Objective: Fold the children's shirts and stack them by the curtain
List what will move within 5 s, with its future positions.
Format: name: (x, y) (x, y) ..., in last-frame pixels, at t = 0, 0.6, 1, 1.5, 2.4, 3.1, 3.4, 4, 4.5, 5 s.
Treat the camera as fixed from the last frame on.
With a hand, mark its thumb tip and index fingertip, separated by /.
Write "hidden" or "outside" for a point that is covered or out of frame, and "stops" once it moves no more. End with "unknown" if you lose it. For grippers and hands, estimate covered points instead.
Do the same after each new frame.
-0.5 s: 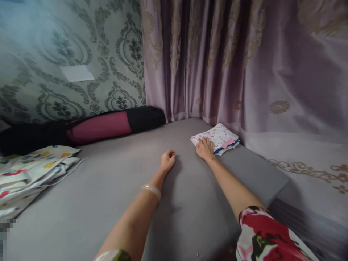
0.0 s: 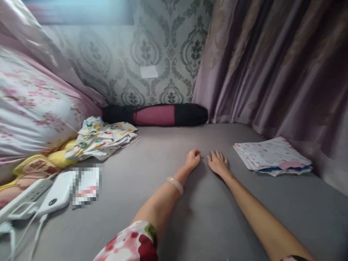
cream children's shirt with colorful print: (101, 138) (101, 138) (101, 138) (106, 135) (114, 133) (158, 137) (175, 142) (183, 140) (189, 134) (170, 135)
left hand: (198, 156)/(201, 153) (162, 149)/(164, 145) unknown
right hand: (209, 156)/(212, 152) (186, 157)/(189, 151) (186, 157)/(189, 152) (186, 157)/(189, 151) (186, 157)/(189, 151) (186, 157)/(187, 153) (186, 153)/(184, 151) (200, 140)/(199, 139) (211, 105)/(206, 106) (209, 97)/(203, 100)

